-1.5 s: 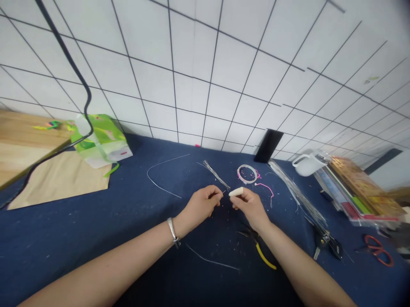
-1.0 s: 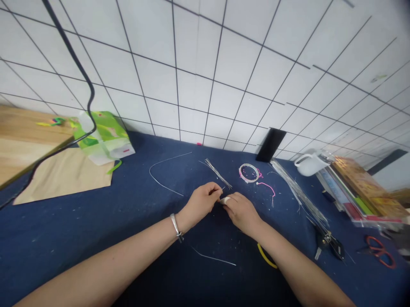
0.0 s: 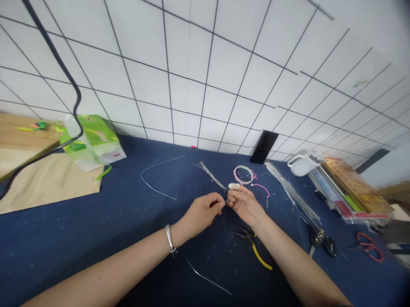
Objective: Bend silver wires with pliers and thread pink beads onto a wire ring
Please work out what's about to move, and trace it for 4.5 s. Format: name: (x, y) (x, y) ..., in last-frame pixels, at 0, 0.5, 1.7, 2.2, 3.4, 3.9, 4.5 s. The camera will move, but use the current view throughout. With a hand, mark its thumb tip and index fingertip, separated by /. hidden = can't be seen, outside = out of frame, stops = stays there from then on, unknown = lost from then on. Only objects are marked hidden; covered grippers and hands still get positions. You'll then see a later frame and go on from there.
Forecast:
thin silver wire with pink beads: (188, 260) (187, 257) (181, 245) (184, 248) (188, 247) (189, 244) (187, 261)
left hand: (223, 204)/(224, 210) (223, 204)/(225, 210) (215, 193)/(216, 197) (211, 190)/(213, 193) (209, 188)/(211, 191) (209, 186)/(210, 188) (219, 197)/(221, 200)
right hand: (234, 193)/(233, 187) (231, 198)/(229, 191) (220, 213)/(217, 206) (216, 212)/(215, 213) (214, 210)/(211, 207) (211, 212)/(206, 211) (230, 192)/(229, 185)

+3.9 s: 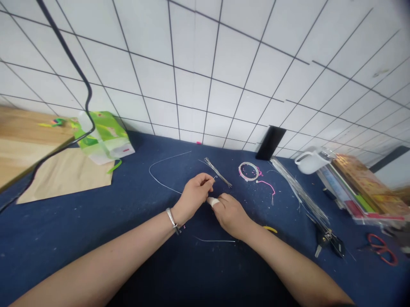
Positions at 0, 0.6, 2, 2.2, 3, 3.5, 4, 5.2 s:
thin silver wire with pink beads: (195, 237) (192, 253) (198, 245) (198, 244) (195, 246) (195, 247) stops
left hand: (214, 181)/(216, 184) (224, 193)/(226, 196) (224, 192)/(226, 198) (224, 192)/(225, 198) (229, 198)/(231, 204) (229, 197)/(232, 204) (229, 197)/(232, 202) (228, 197)/(232, 198)
right hand: (216, 207)/(211, 206) (235, 188)/(234, 181) (229, 198)/(227, 193) (229, 198)/(226, 193) (235, 191)/(234, 184) (235, 192)/(235, 185) stops

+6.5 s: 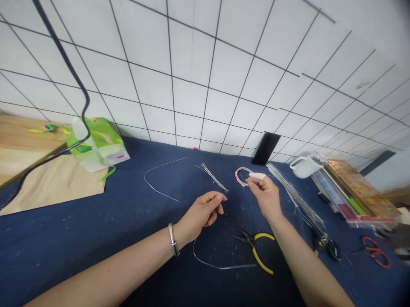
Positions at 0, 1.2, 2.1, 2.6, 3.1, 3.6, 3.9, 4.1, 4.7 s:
left hand: (222, 195)/(227, 200) (226, 206)/(231, 207) (229, 210)/(235, 210) (228, 211)/(233, 206) (227, 209)/(233, 203) (227, 208)/(232, 202) (227, 209)/(232, 203) (226, 210)/(231, 202) (226, 202)/(231, 203)
right hand: (251, 183)/(251, 176) (253, 177)/(250, 175) (237, 199)/(237, 191) (235, 201)/(236, 194) (235, 200)/(236, 193) (235, 200)/(236, 194) (235, 201)/(234, 195) (235, 201)/(233, 196) (236, 204)/(235, 195)

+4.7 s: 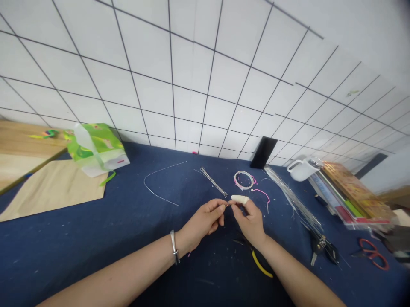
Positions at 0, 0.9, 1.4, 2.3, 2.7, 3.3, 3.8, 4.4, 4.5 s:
thin silver wire with pink beads: (189, 256) (189, 252) (191, 248) (193, 246) (193, 246) (193, 248) (194, 253) stops
left hand: (225, 205)/(230, 207) (219, 202)/(225, 206) (216, 200)/(222, 204) (218, 201)/(222, 205) (218, 201)/(223, 205) (220, 202)/(225, 206) (225, 209)/(231, 215) stops
right hand: (235, 207)/(233, 198) (248, 195)/(245, 190) (219, 265)/(225, 266) (209, 282)/(202, 279) (209, 281)/(204, 280) (227, 248)/(229, 252) (250, 182)/(247, 180) (246, 179)/(244, 175) (246, 181)/(245, 176)

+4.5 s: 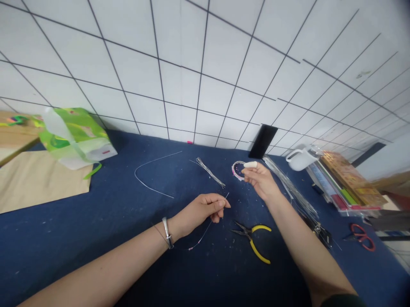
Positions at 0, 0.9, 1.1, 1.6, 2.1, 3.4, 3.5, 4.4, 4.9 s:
thin silver wire with pink beads: (191, 248) (193, 260) (193, 261) (192, 258) (190, 256) (186, 241) (185, 240) (187, 253) (187, 254)
left hand: (225, 202)/(230, 208) (231, 211)/(230, 222) (230, 210)/(230, 221) (230, 210)/(229, 222) (228, 213)/(230, 220) (216, 192)/(220, 198) (217, 192)/(221, 199) (227, 207)/(228, 212) (226, 210)/(228, 216)
right hand: (245, 172)/(244, 166) (237, 201)/(238, 194) (237, 201)/(237, 194) (236, 201)/(237, 195) (236, 204)/(236, 197) (234, 207)/(230, 203) (237, 205)/(233, 201) (240, 201)/(238, 192) (237, 204)/(236, 195)

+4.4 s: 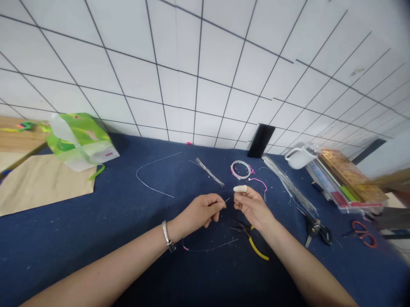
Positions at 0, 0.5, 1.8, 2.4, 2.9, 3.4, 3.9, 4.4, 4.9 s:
thin silver wire with pink beads: (186, 248) (186, 249) (191, 245) (206, 226) (223, 235) (218, 226) (214, 234) (214, 228) (214, 227)
left hand: (225, 204)/(226, 209) (224, 207)/(226, 213) (225, 200)/(229, 203) (194, 177)/(202, 180) (206, 189)/(215, 192) (209, 213)/(214, 209) (203, 217)/(210, 217) (208, 219)/(213, 214) (208, 218)/(213, 213)
right hand: (237, 198)/(236, 190) (235, 202)/(234, 193) (235, 201)/(233, 197) (240, 207)/(235, 192) (248, 207)/(240, 204) (252, 206)/(244, 202) (247, 213)/(240, 208) (247, 208)/(240, 203) (246, 207)/(238, 202)

